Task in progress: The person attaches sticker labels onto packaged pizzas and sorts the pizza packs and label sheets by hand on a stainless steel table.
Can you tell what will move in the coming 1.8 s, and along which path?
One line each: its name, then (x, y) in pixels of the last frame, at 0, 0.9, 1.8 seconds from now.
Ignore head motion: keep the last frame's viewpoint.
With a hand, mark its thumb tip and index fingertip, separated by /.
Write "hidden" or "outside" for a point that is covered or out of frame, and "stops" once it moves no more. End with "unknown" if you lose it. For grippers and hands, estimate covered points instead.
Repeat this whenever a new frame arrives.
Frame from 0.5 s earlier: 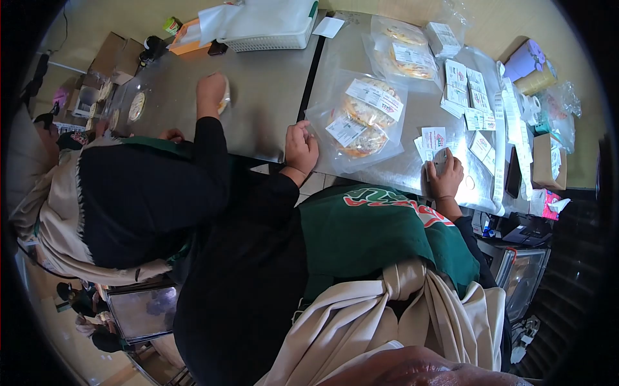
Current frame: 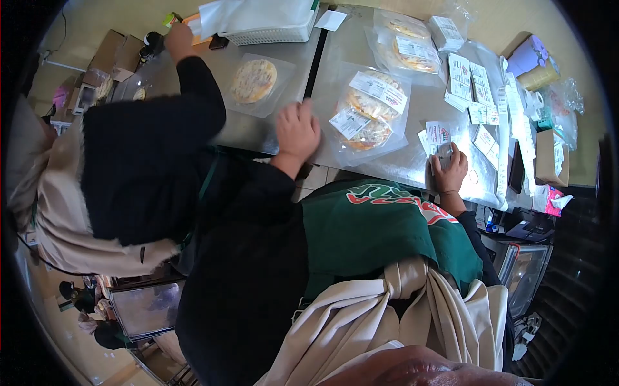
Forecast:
pizza in clear plastic bag: (254, 81) (394, 103) (389, 90)
white printed sticker label: (438, 138) (444, 141) (390, 110)
left hand: (310, 117)/(307, 102) (371, 76)/(375, 73) (361, 104)/(365, 96)
right hand: (436, 158)/(454, 143) (443, 157)/(457, 147) (398, 123)/(395, 122)

